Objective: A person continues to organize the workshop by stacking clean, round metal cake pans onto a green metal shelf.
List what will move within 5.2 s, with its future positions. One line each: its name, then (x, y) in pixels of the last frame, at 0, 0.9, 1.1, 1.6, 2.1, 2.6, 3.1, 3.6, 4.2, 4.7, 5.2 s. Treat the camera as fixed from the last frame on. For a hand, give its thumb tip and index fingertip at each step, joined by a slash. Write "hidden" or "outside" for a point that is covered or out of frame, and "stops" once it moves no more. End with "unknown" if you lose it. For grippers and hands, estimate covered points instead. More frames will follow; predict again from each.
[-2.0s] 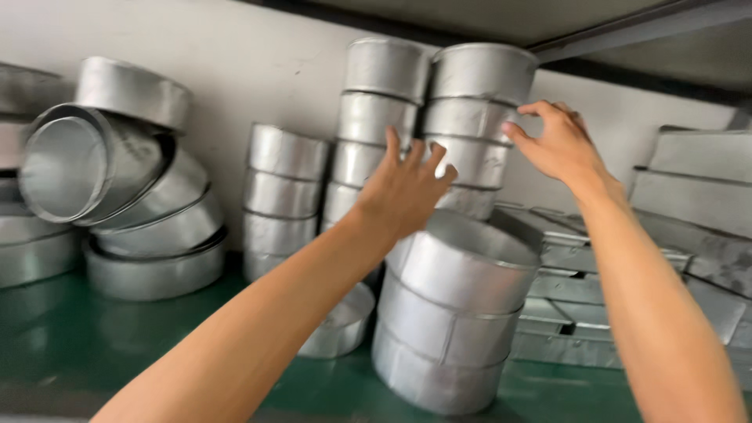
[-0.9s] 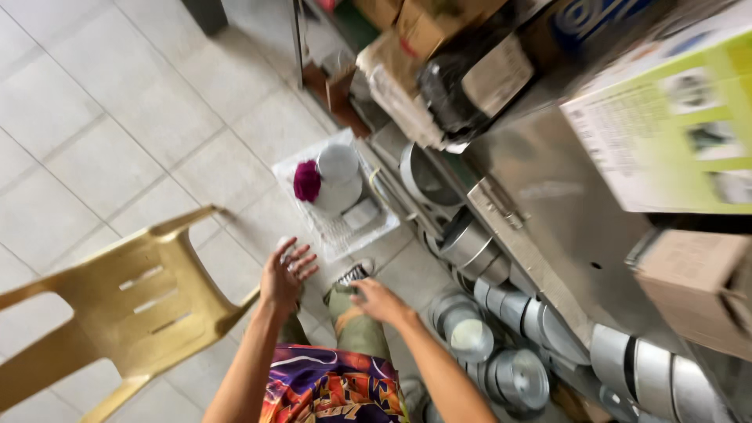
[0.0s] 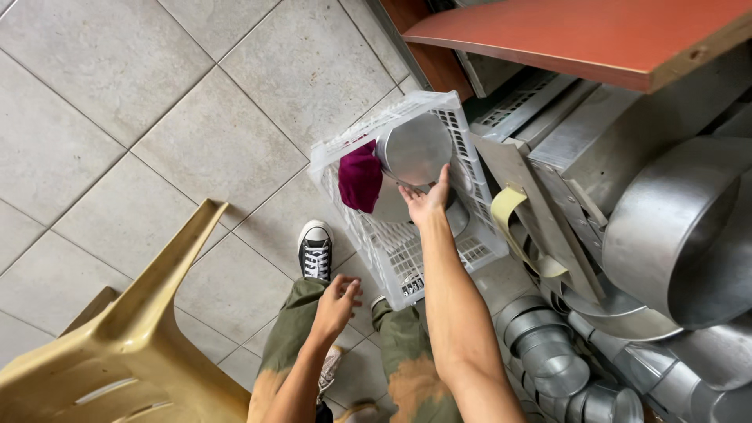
small deep round metal cake pan: (416, 149) (520, 361) outside hidden hidden hidden hidden hidden hidden hidden hidden
left hand: (359, 287)/(362, 285) (451, 329)/(418, 250) outside unknown
right hand: (452, 158)/(430, 183) (479, 392)/(561, 329) unknown

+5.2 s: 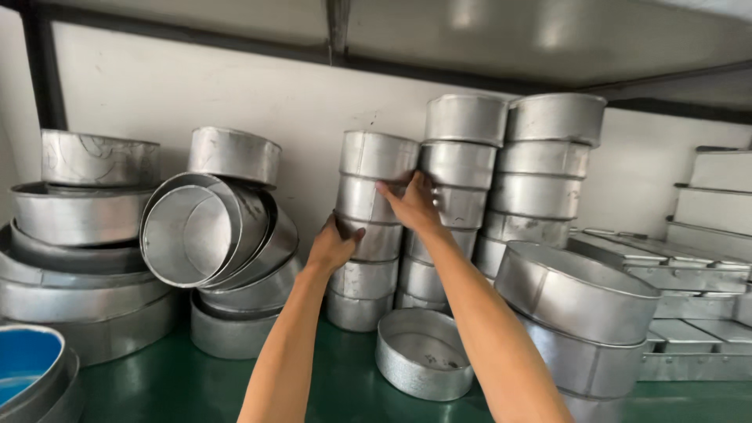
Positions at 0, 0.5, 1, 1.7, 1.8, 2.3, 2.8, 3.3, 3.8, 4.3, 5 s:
left hand: (372, 228)/(340, 217) (360, 186)/(327, 178) (386, 208)/(339, 168) (314, 397)/(347, 396) outside outside outside outside outside outside outside
right hand: (372, 181)/(416, 175) (374, 183)/(424, 152) (394, 175)/(385, 136) (322, 394)/(286, 368) outside outside outside outside outside outside outside

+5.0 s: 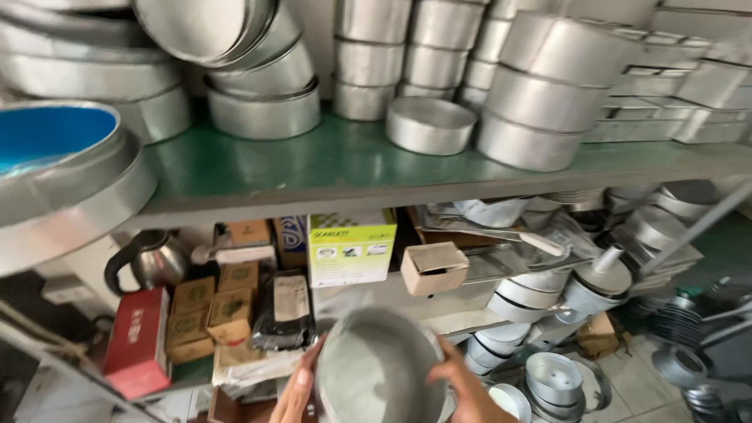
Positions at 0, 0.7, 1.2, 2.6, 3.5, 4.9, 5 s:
small deep round metal cake pan: (378, 370) outside outside hidden hidden hidden hidden
medium shallow round metal cake pan: (429, 125) (429, 125) (429, 125) (429, 125) (406, 157) (239, 168) (239, 168)
left hand: (304, 379)/(330, 350) outside outside (415, 159)/(410, 131) (370, 212)/(373, 217) outside outside
right hand: outside/(430, 390) outside outside (475, 120)/(474, 117) (440, 231)/(439, 234) outside unknown

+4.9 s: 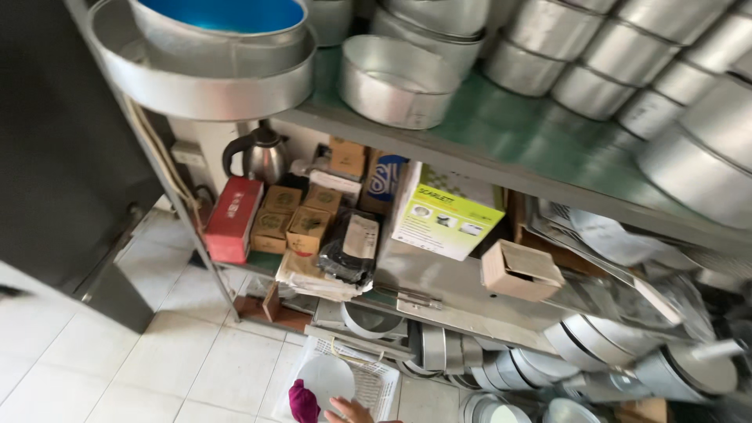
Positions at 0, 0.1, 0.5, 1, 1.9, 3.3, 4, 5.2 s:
wide round metal cake pan: (325, 382) (325, 382) (325, 382) (325, 382) (326, 381) (491, 346) (645, 139) (664, 133)
left hand: (354, 383)/(353, 366) (333, 385)/(351, 380) (274, 409)/(285, 400) outside outside (381, 347)/(392, 315) (541, 163)/(546, 126) (398, 325)/(395, 316)

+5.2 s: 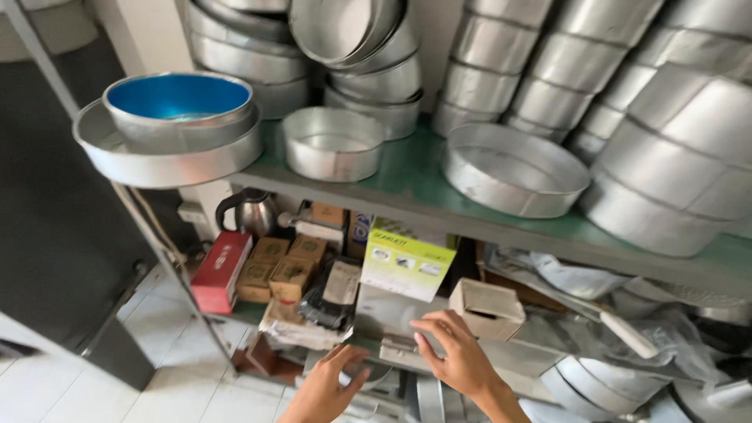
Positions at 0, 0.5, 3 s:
wide round metal cake pan: hidden outside (451, 388)
left hand: (368, 376)/(368, 366) outside unknown
right hand: (419, 343)/(413, 331) outside outside

